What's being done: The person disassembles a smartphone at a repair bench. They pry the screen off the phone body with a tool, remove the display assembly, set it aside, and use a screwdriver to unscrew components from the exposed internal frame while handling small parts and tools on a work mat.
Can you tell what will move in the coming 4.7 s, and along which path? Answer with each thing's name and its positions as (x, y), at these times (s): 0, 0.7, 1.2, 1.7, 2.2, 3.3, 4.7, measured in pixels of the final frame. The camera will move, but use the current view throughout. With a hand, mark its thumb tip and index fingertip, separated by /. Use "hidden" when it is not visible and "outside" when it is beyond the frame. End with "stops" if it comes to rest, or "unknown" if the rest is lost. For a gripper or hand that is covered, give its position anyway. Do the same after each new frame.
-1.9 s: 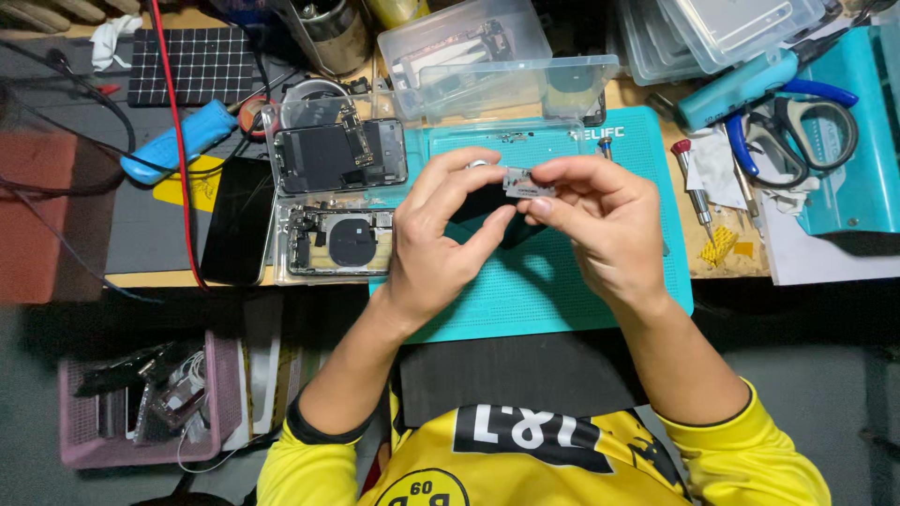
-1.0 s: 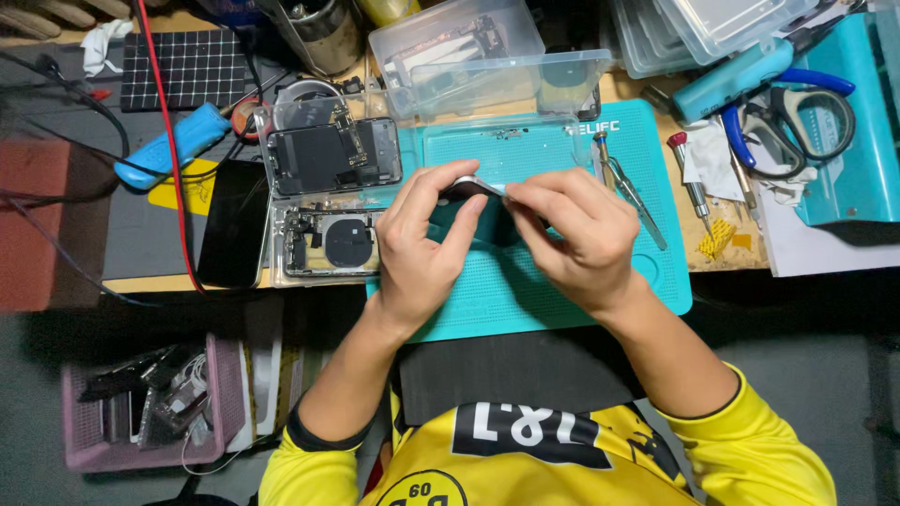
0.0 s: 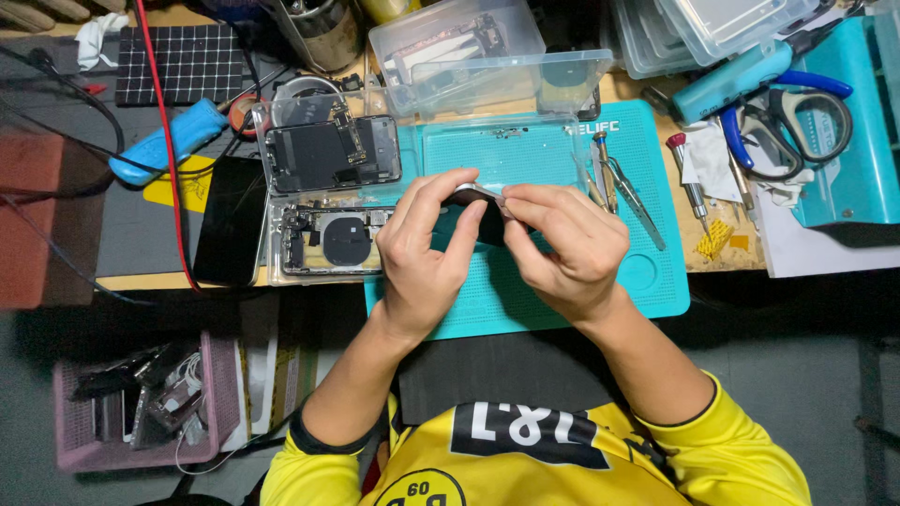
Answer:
black-screen smartphone: (478, 216) (483, 218) (487, 217) (499, 210) (512, 211) stops
thin metal razor blade: (494, 195) (494, 193) (499, 193) (516, 189) (530, 192) stops
left hand: (476, 204)/(467, 173) (482, 208)/(474, 179) (486, 200)/(479, 172) (498, 189)/(494, 154) (513, 195)/(508, 157) (519, 201)/(519, 169) (521, 198)/(514, 162)
right hand: (511, 213)/(514, 206) (514, 212)/(516, 206) (513, 203)/(512, 194) (529, 203)/(524, 183) (539, 195)/(541, 190) (541, 196)/(542, 188) (538, 203)/(545, 196)

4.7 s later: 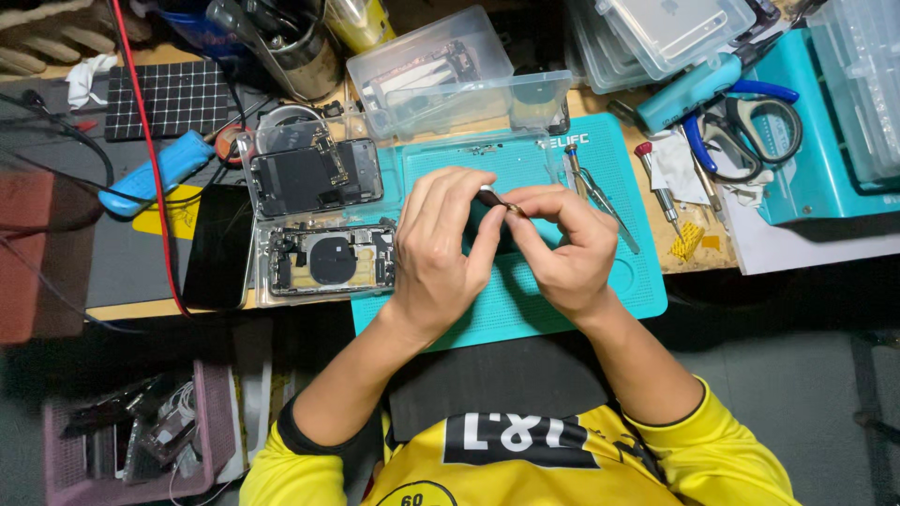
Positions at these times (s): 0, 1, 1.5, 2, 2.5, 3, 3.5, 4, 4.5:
black-screen smartphone: (491, 225) (493, 231) (492, 230) (475, 226) (480, 228) (479, 229) (471, 235) (469, 270) (492, 250)
thin metal razor blade: (509, 207) (508, 208) (507, 210) (496, 217) (505, 214) (513, 200) (516, 208) (518, 216) (547, 223)
left hand: (496, 210)/(486, 176) (499, 218)/(482, 190) (494, 220)/(479, 192) (472, 201)/(459, 184) (478, 205)/(465, 185) (474, 255)/(484, 169) (455, 248)/(474, 181) (488, 288)/(506, 229) (522, 296)/(487, 183)
right hand: (514, 214)/(520, 208) (512, 219)/(512, 212) (512, 221)/(512, 215) (505, 228)/(510, 223) (514, 225)/(516, 217) (517, 207)/(515, 196) (514, 215)/(515, 207) (518, 226)/(519, 216) (541, 240)/(549, 229)

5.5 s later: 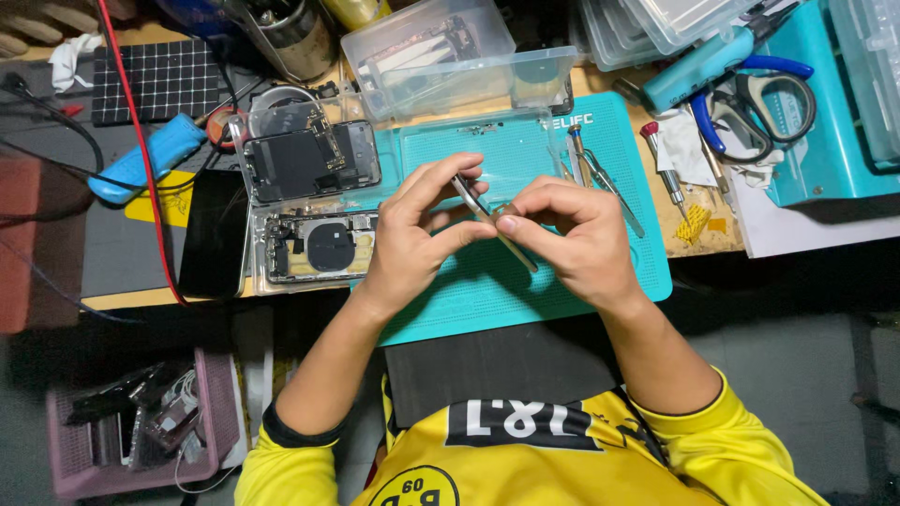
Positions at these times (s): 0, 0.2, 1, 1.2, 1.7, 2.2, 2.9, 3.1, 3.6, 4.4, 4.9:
black-screen smartphone: (494, 224) (494, 222) (495, 225) (498, 227) (501, 225) (500, 224) (484, 202) (481, 201) (492, 214) (492, 218) (483, 202)
thin metal razor blade: (503, 214) (504, 212) (509, 216) (514, 218) (519, 220) (518, 218) (504, 214) (499, 208) (546, 201) (500, 202) (486, 202)
left hand: (490, 232)/(477, 157) (488, 229)/(479, 161) (492, 235)/(488, 173) (489, 230)/(490, 174) (483, 221)/(486, 177) (481, 220)/(484, 173) (481, 197)/(475, 152) (478, 192)/(471, 150) (479, 188)/(466, 140) stops
right hand: (506, 224)/(507, 222) (508, 225)/(509, 223) (511, 227)/(512, 222) (515, 229)/(517, 224) (524, 231)/(531, 229) (520, 227)/(522, 222) (510, 218)/(511, 207) (504, 218)/(509, 202) (536, 210)/(560, 208) (507, 216)/(512, 187) (493, 224)/(490, 208)

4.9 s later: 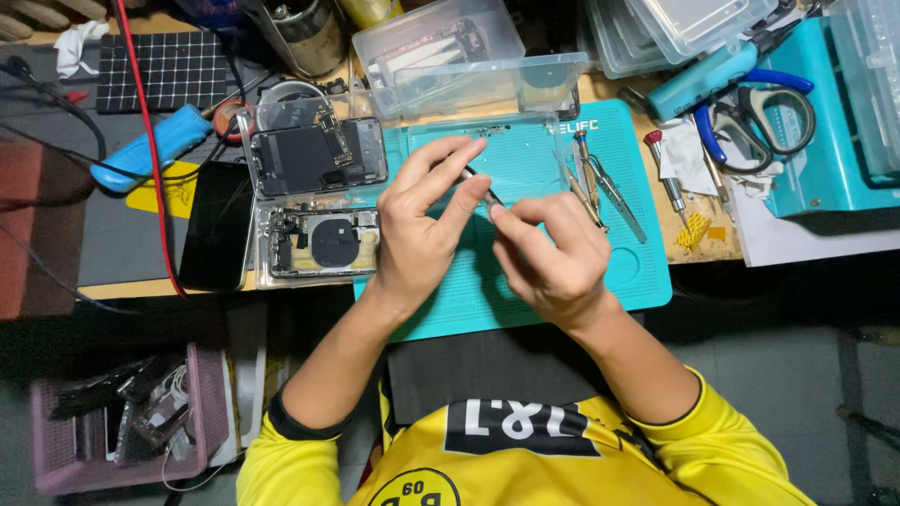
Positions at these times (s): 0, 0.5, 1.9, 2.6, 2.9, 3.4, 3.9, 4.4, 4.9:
black-screen smartphone: (491, 202) (489, 214) (459, 226) (480, 230) (482, 228) (479, 227) (487, 230) (492, 226) (483, 225)
thin metal razor blade: (494, 202) (533, 191) (469, 205) (488, 214) (493, 210) (501, 212) (500, 212) (503, 205) (509, 209)
left hand: (486, 184)/(479, 141) (473, 181)/(473, 127) (446, 218)/(444, 191) (468, 224)/(461, 176) (482, 225)/(454, 199) (483, 215)/(463, 201) (489, 221)/(464, 198) (491, 215)/(466, 196) (496, 209)/(466, 194)
right hand: (500, 225)/(498, 208) (534, 208)/(549, 181) (486, 220)/(492, 214) (500, 221)/(504, 215) (506, 217)/(511, 213) (509, 212)/(515, 210) (511, 216)/(514, 212) (513, 210)/(518, 206) (516, 209)/(522, 207)

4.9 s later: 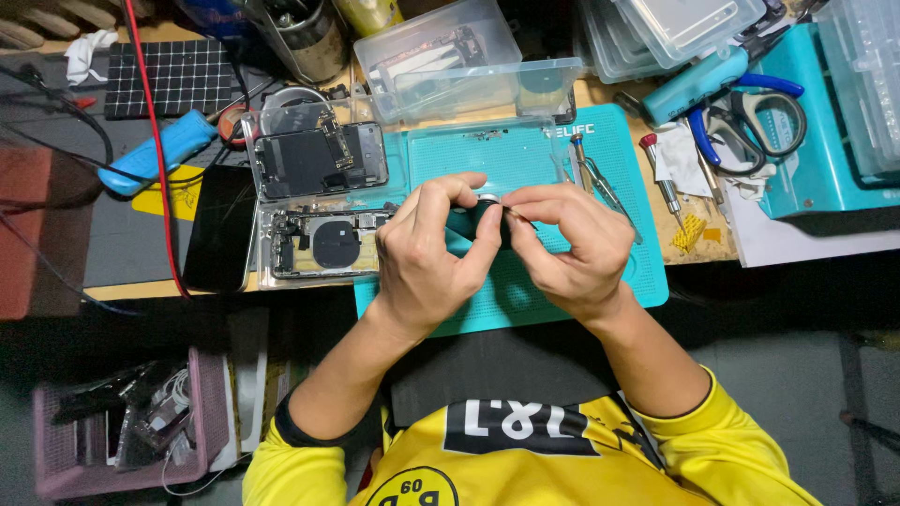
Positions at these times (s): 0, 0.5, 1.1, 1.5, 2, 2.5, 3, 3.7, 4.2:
black-screen smartphone: (481, 225) (487, 226) (474, 222) (485, 225) (482, 220) (461, 215) (451, 218) (440, 231) (499, 201)
thin metal razor blade: (506, 209) (507, 211) (508, 212) (505, 217) (503, 217) (574, 184) (603, 167) stops
left hand: (494, 209)/(464, 195) (500, 212)/(468, 198) (497, 202)/(465, 192) (495, 203)/(472, 186) (482, 196)/(446, 189) (433, 183)/(405, 164) (425, 220)/(413, 181) (425, 225)/(419, 201) (427, 191)/(465, 171)
right hand: (514, 210)/(520, 208) (517, 214)/(521, 212) (516, 219)/(522, 216) (517, 221)/(518, 217) (515, 225)/(516, 219) (580, 187)/(583, 182) (610, 166)/(632, 141) (491, 238)/(501, 190) (552, 185)/(550, 135)

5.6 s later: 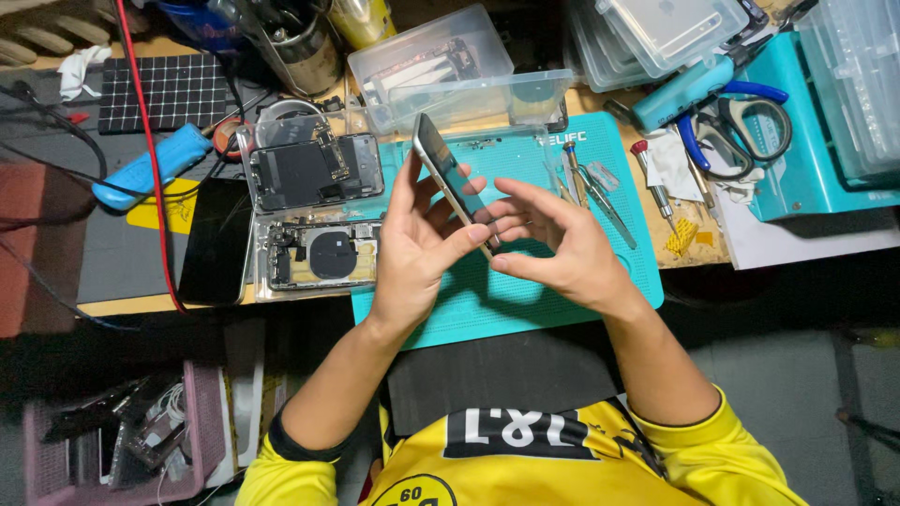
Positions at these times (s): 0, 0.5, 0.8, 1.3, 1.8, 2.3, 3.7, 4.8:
black-screen smartphone: (456, 184) (472, 188) (492, 188) (470, 192) (475, 195) (487, 224) (499, 231) (503, 224)
gold precision screwdriver: (562, 190) (562, 190) (562, 190) (571, 191) (590, 186) (594, 203) (533, 244) (567, 240)
left hand: (479, 231)/(425, 143) (492, 228)/(449, 140) (510, 229)/(470, 140) (487, 219)/(456, 148) (464, 201)/(472, 161) (467, 229)/(464, 179) (488, 310)/(502, 191) (510, 289)/(509, 157)
right hand: (497, 264)/(495, 181) (623, 195)/(630, 170) (617, 210)/(621, 196) (559, 211)/(570, 196) (587, 197)/(601, 197) (584, 202)/(598, 198) (506, 302)/(521, 214) (533, 295)/(531, 224)

